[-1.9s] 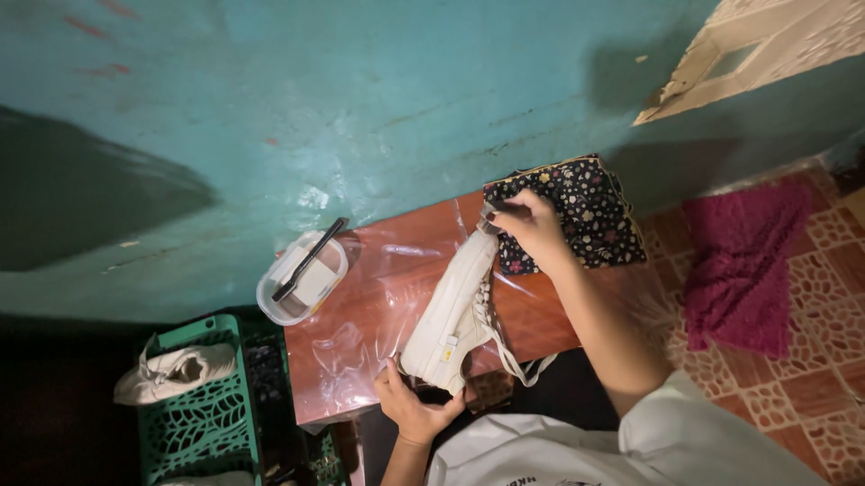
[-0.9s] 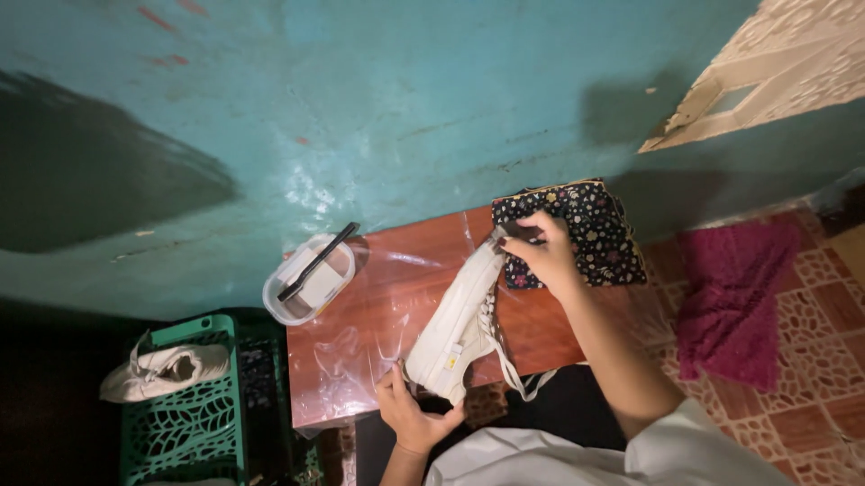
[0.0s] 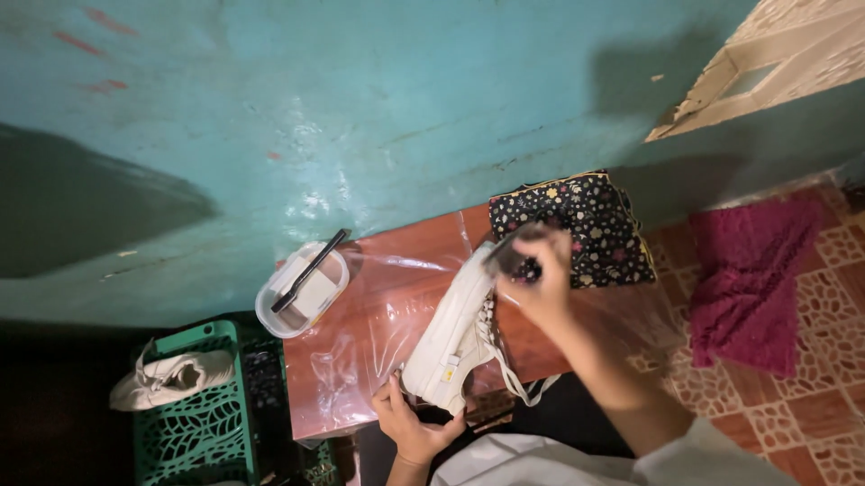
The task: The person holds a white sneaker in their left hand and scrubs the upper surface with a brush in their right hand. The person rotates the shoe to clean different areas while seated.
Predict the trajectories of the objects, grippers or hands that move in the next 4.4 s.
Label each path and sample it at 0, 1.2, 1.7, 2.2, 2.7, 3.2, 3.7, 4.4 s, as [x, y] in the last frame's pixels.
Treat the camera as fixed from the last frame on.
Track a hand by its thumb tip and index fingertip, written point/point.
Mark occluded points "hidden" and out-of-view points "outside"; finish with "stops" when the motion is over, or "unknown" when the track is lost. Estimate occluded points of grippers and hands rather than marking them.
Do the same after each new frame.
dark scrubbing brush: [512, 250] [500, 272] [483, 300] [491, 295] [506, 275] [519, 260] [523, 258] [513, 225]
right hand: [490, 270]/[512, 249] [483, 296]/[503, 270] [472, 332]/[489, 300] [472, 322]/[496, 291] [491, 304]/[529, 254] [508, 298]/[546, 247] [515, 293]/[552, 239] [507, 250]/[525, 196]

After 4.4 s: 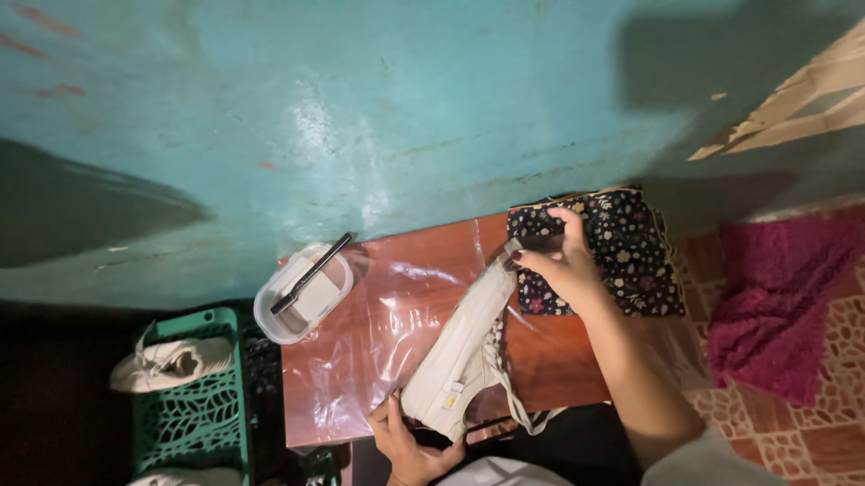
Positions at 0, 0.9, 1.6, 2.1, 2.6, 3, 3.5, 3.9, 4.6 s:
left hand: [460, 433]/[389, 398] [460, 418]/[390, 381] [458, 422]/[390, 383] [462, 422]/[391, 384] [460, 419]/[394, 383] stops
right hand: [522, 276]/[545, 217] [517, 268]/[540, 202] [522, 275]/[545, 215] [523, 278]/[544, 214] [529, 270]/[548, 208] [531, 260]/[550, 207] [533, 262]/[547, 208] [520, 282]/[561, 218] [532, 265]/[547, 207]

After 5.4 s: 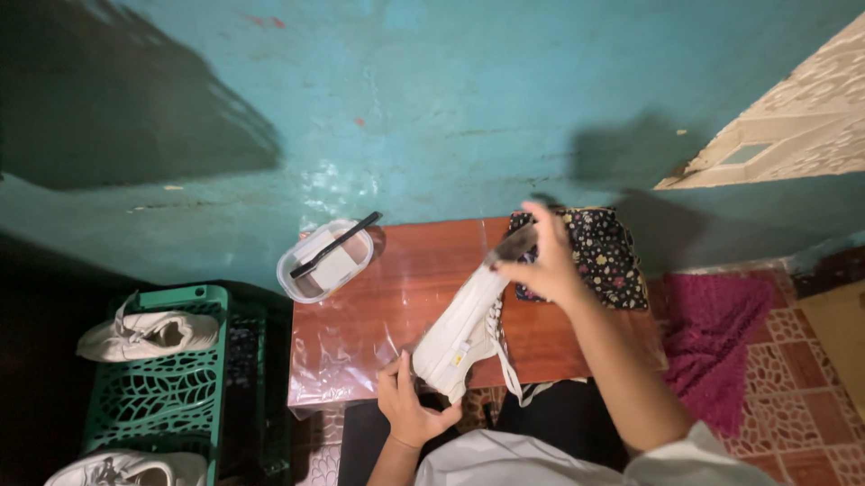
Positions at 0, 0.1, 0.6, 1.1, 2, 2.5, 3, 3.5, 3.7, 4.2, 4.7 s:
dark scrubbing brush: [512, 246] [523, 239] [520, 246] [515, 243] [522, 240] [531, 235] [516, 235] [530, 232] [527, 241] [517, 250] [530, 244]
right hand: [502, 269]/[527, 203] [513, 253]/[543, 197] [509, 267]/[541, 200] [504, 263]/[531, 196] [510, 258]/[542, 196] [525, 245]/[548, 194] [507, 258]/[530, 189] [523, 246]/[546, 197] [517, 258]/[545, 201] [511, 273]/[537, 213] [525, 257]/[550, 212]

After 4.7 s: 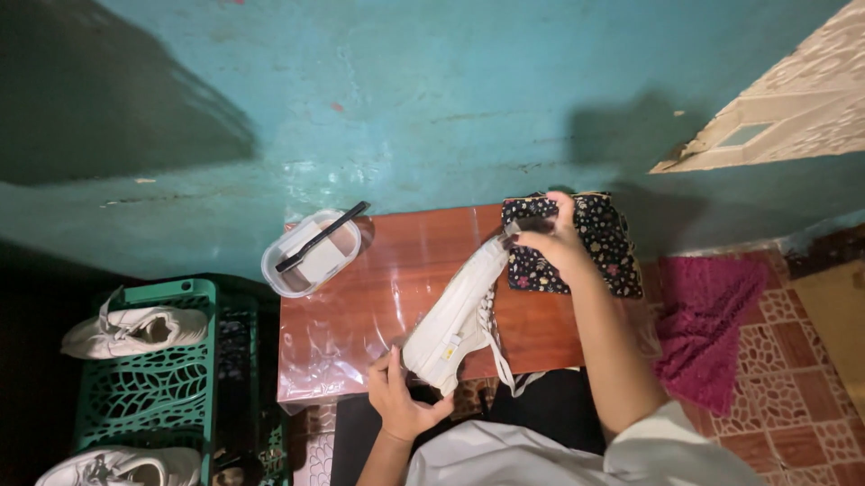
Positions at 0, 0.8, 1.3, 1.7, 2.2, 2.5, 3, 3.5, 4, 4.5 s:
dark scrubbing brush: [527, 228] [502, 251] [528, 234] [518, 252] [531, 247] [524, 227] stops
right hand: [521, 242]/[547, 194] [493, 280]/[518, 210] [513, 249]/[555, 194] [508, 281]/[546, 214] [516, 270]/[557, 215] [524, 236]/[539, 192] [534, 237]/[537, 193] [528, 230]/[534, 188] stops

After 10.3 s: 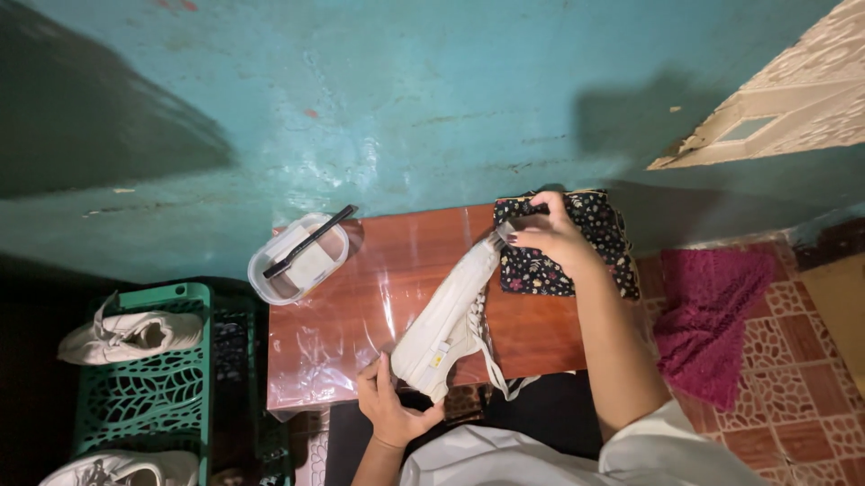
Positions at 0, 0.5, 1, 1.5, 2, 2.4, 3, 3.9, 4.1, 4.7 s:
dark scrubbing brush: [519, 227] [518, 229] [517, 229] [519, 225] [512, 234] [517, 225] [509, 232] [507, 237] [469, 282] [448, 324]
right hand: [520, 239]/[531, 203] [512, 242]/[537, 203] [513, 240]/[534, 203] [511, 242]/[537, 196] [506, 253]/[527, 204] [506, 240]/[539, 197] [492, 255]/[534, 203] [493, 258]/[534, 205] [458, 311]/[473, 260] [439, 349]/[454, 301]

